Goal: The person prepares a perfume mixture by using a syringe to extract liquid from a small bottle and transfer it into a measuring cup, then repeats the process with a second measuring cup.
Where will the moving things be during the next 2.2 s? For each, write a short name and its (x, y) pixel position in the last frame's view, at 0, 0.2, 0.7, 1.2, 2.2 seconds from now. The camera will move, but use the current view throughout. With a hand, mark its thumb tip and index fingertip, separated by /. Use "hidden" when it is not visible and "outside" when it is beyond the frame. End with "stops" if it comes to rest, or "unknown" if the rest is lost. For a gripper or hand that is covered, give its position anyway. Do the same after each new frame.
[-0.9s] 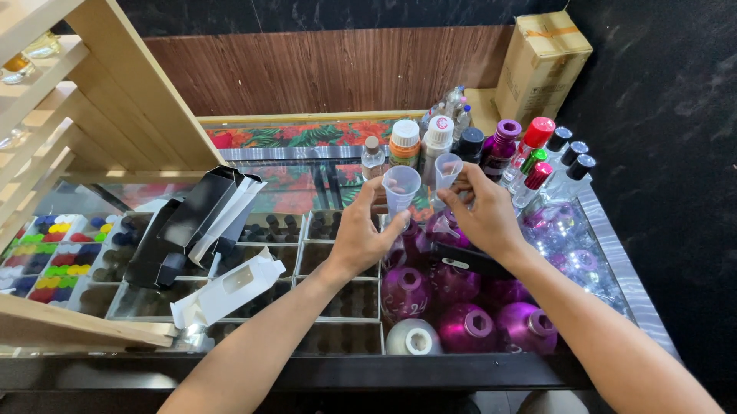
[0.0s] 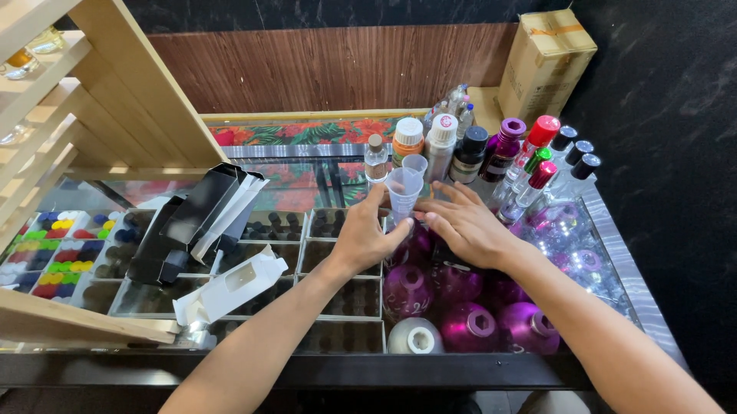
black handheld electric mixer: (461, 260) (461, 260) (461, 260) (461, 260) (488, 211)
left hand: (413, 224)/(403, 188) (413, 226)/(404, 197) (417, 234)/(399, 213) (416, 229)/(398, 213) (413, 218)/(401, 196)
right hand: (426, 216)/(415, 211) (429, 218)/(407, 209) (456, 199)/(446, 188) (467, 216)/(464, 196) (467, 175)/(458, 192)

